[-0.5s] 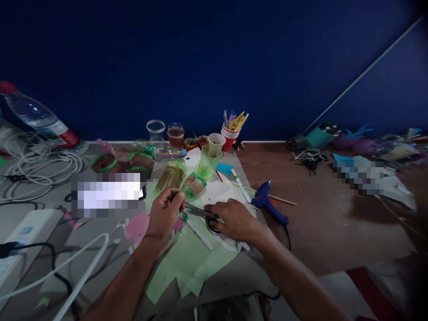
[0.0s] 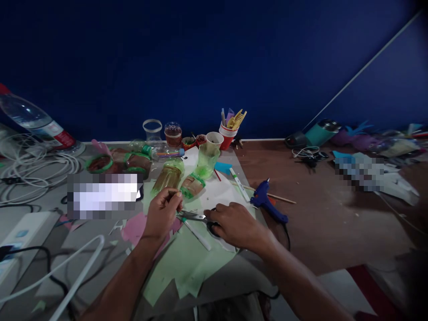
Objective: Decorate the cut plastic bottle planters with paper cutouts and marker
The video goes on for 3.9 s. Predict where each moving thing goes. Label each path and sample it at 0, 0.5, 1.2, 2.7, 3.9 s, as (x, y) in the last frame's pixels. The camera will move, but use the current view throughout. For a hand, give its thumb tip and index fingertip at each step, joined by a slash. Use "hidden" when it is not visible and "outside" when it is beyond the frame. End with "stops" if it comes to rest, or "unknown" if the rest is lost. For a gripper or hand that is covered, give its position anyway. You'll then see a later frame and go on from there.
black-handled scissors: (203, 218) (203, 225) (203, 229) stops
cut bottle planter with green trim: (192, 186) (192, 186) (192, 186) (194, 197) (182, 193)
left hand: (181, 193)/(181, 200) (184, 194)/(183, 201) (199, 214)/(201, 220) (195, 206)/(190, 185) (185, 193)/(187, 184)
right hand: (214, 226)/(204, 214) (213, 225)/(203, 210) (206, 213)/(203, 215) (209, 205)/(208, 210) (215, 198)/(212, 200)

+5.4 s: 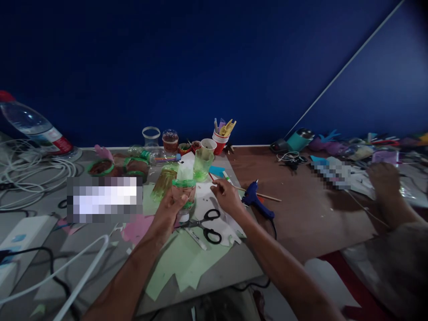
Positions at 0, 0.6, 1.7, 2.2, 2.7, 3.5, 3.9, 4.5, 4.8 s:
blue hot glue gun: (253, 198) (255, 201) (287, 180) (230, 201) (218, 204) (217, 206) (216, 206) (215, 207) (220, 203)
left hand: (189, 193)/(189, 184) (187, 194)/(187, 186) (195, 202)/(192, 186) (192, 199)/(188, 191) (196, 199)/(192, 188) (197, 199)/(192, 187) (196, 199)/(192, 186) (193, 197)/(190, 190) (192, 198)/(189, 190)
right hand: (214, 187)/(212, 184) (247, 182)/(241, 179) (276, 195)/(276, 189) (218, 213)/(216, 208) (212, 213)/(215, 212) (209, 215)/(216, 216) (209, 215)/(217, 217) (209, 215)/(217, 217) (212, 212)/(215, 212)

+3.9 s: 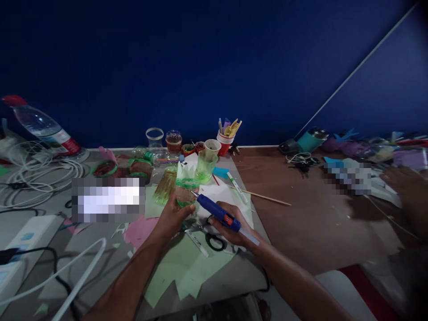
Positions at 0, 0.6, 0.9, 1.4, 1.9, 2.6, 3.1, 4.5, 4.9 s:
blue hot glue gun: (218, 211) (217, 212) (222, 208) (224, 205) (223, 208) (232, 205) (254, 203) (264, 212) (264, 212)
right hand: (211, 220)/(219, 222) (211, 220)/(219, 223) (213, 217)/(217, 218) (215, 213)/(218, 213) (214, 216)/(219, 218) (220, 212)/(216, 203) (263, 216)/(253, 199) (211, 204)/(212, 206) (212, 204)/(211, 204)

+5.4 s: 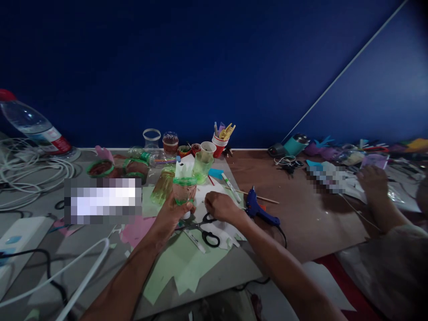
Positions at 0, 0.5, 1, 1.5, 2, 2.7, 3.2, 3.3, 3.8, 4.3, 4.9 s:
right hand: (210, 202)/(209, 203) (202, 193)/(199, 198) (198, 192)/(196, 195) (199, 190)/(199, 193) (223, 187)/(214, 187) (212, 193)/(210, 195) (203, 193)/(197, 191) (203, 193)/(198, 192) (206, 188)/(203, 189) (213, 184)/(208, 187) (208, 198)/(205, 198)

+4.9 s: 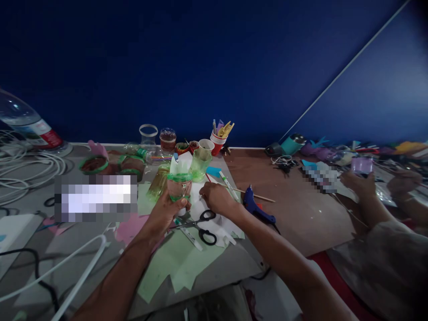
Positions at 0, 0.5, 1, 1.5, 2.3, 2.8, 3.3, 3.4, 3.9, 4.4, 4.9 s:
left hand: (187, 199)/(184, 188) (189, 199)/(185, 187) (190, 201)/(189, 188) (191, 202)/(191, 191) (188, 201)/(188, 195) (187, 197)/(187, 194) (184, 195)/(184, 188) (183, 195)/(183, 188) (184, 196)/(185, 188) (182, 194)/(181, 185) (179, 193)/(179, 182)
right hand: (205, 196)/(202, 196) (204, 196)/(203, 197) (202, 185)/(200, 190) (199, 186)/(197, 191) (203, 182)/(204, 183) (215, 198)/(211, 198) (229, 189)/(220, 185) (235, 188)/(226, 184) (259, 204)/(253, 200) (210, 216)/(204, 216) (215, 200)/(213, 197)

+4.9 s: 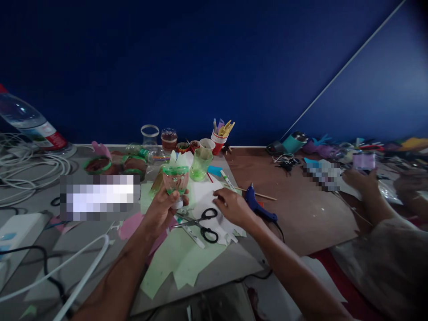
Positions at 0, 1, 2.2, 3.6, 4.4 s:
cut bottle planter with green trim: (176, 181) (178, 183) (176, 182) (178, 184) (186, 188)
white marker with teal-green end: (192, 235) (192, 235) (189, 221) (224, 181) (221, 199)
white marker with light green band: (229, 183) (228, 174) (217, 197) hidden hidden
left hand: (180, 191)/(181, 181) (183, 193)/(183, 186) (180, 191)/(181, 184) (182, 192)/(184, 184) (191, 196)/(191, 188)
right hand: (217, 199)/(214, 196) (231, 178)/(228, 175) (200, 249)/(197, 247) (244, 173)/(227, 171) (213, 199)/(207, 194)

